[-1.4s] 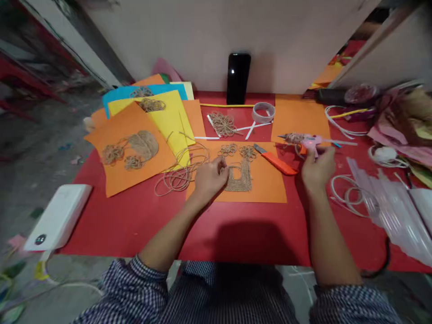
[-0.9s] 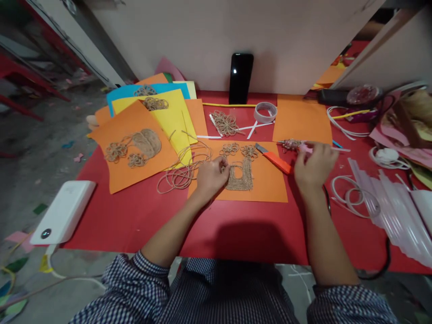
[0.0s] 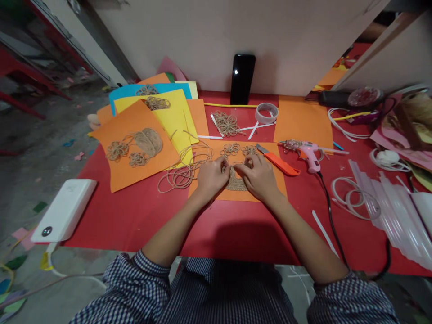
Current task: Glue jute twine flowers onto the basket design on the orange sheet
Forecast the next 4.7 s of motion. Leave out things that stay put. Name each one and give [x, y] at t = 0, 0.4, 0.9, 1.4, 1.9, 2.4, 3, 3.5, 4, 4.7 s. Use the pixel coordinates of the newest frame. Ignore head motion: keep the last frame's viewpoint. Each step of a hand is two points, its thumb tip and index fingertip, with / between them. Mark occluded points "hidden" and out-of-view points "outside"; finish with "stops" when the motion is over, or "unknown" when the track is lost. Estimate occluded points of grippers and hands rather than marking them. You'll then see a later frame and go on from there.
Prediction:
left hand: [229, 165]/[226, 167] [228, 165]/[223, 161] stops
right hand: [241, 170]/[236, 167] [246, 168]/[239, 164] [258, 161]/[250, 153] [247, 158]/[247, 160] [255, 157]/[254, 161] [321, 144]/[314, 149] [244, 168]/[249, 163] stops

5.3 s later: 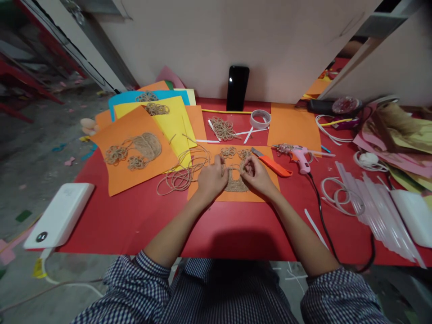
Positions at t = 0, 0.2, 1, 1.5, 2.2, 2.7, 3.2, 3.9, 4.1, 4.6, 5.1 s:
left hand: [227, 167]/[222, 161] [227, 163]/[227, 162] [240, 172]/[238, 177] [240, 170]/[236, 178] [241, 171]/[236, 178] [241, 173]/[237, 179] [242, 170]/[236, 178] [242, 171]/[235, 179] [241, 172]/[235, 178] [240, 173]/[236, 179] [228, 161]/[224, 167]
right hand: [242, 173]/[246, 166] [244, 168]/[249, 165] [238, 172]/[243, 172] [238, 171]/[243, 173] [237, 173]/[240, 174] [237, 173]/[239, 174] [237, 173]/[236, 174] [237, 173]/[236, 174] [238, 174]/[237, 175] [237, 175]/[237, 175] [248, 164]/[243, 170]

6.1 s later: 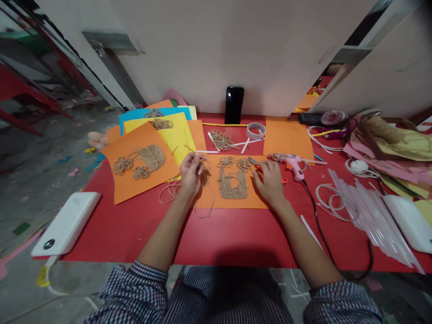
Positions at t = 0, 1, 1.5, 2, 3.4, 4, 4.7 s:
orange utility knife: [265, 169] [264, 169] [251, 177] [249, 179] [257, 175] [261, 176] [261, 178]
left hand: [200, 152]/[199, 159] [205, 158]/[204, 160] [226, 175]/[226, 177] [225, 176]/[225, 176] [226, 175]/[229, 174] stops
right hand: [254, 170]/[253, 165] [263, 172]/[263, 164] [252, 179]/[245, 173] [250, 180]/[242, 174] [258, 176]/[252, 172] [264, 176]/[255, 173] [265, 178]/[256, 175]

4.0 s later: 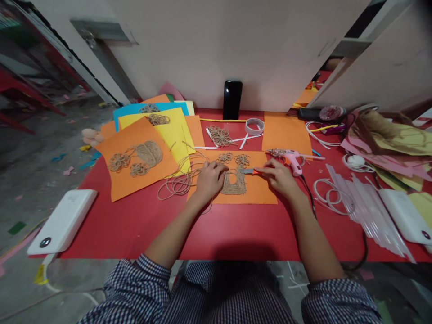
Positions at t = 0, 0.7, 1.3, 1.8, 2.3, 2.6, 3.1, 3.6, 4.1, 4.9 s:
orange utility knife: [260, 172] [260, 173] [260, 172] [268, 162] [280, 157] [272, 164] [258, 169] [270, 160] [274, 159] [268, 161]
left hand: [225, 171]/[228, 170] [225, 171]/[228, 170] [225, 171]/[228, 170] [237, 171]/[236, 169] [246, 165]/[244, 165] [243, 160]/[240, 166] [246, 159]/[241, 165] [252, 235]/[239, 231] [267, 218]/[267, 216] [254, 203]/[245, 176]
right hand: [263, 172]/[254, 169] [264, 174]/[255, 171] [264, 172]/[255, 169] [271, 164]/[262, 158] [277, 160]/[269, 153] [272, 164]/[264, 159] [257, 172]/[250, 165] [268, 163]/[264, 154] [276, 161]/[275, 153] [270, 163]/[269, 156]

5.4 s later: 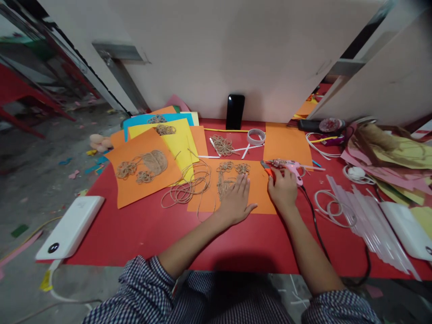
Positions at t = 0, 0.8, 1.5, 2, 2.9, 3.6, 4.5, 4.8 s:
jute twine flower: [220, 144] [220, 144] [220, 144] [218, 142] [250, 155] stops
jute twine flower: [227, 148] [227, 148] [227, 148] [227, 148] [218, 140] [223, 142] [236, 173] [235, 174]
short white strip: [215, 147] [215, 147] [215, 147] [214, 147] [256, 144] [254, 142] [255, 146] [255, 146]
left hand: [257, 204]/[250, 180] [241, 186]/[238, 172] [212, 172]/[207, 170] [193, 172]/[195, 169] [215, 142]/[216, 138] [218, 146]/[216, 143] [235, 177]/[235, 175] [223, 174]/[229, 177]
right hand: [272, 176]/[272, 167] [261, 175]/[257, 170] [254, 167]/[250, 163] [224, 150]/[224, 146] [261, 151]/[262, 144] [253, 160]/[250, 150] [242, 166]/[240, 168] [242, 168]/[243, 173]

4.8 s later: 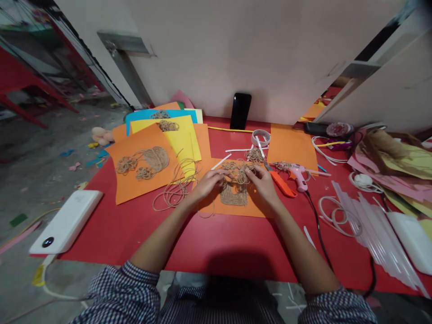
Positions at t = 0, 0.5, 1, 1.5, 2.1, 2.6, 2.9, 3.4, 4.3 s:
left hand: [226, 175]/[232, 177] [183, 158]/[186, 156] [202, 166]/[208, 158] [193, 164]/[188, 145] [228, 184]/[237, 176] [223, 169]/[230, 166] [225, 167]/[231, 166] [231, 166]/[227, 166] [229, 165]/[227, 165]
right hand: [246, 169]/[247, 175] [248, 176]/[246, 175] [239, 172]/[233, 171] [237, 176]/[231, 167] [273, 161]/[269, 157] [238, 175]/[240, 167] [237, 176]/[240, 169] [237, 176]/[241, 171] [238, 178]/[239, 178]

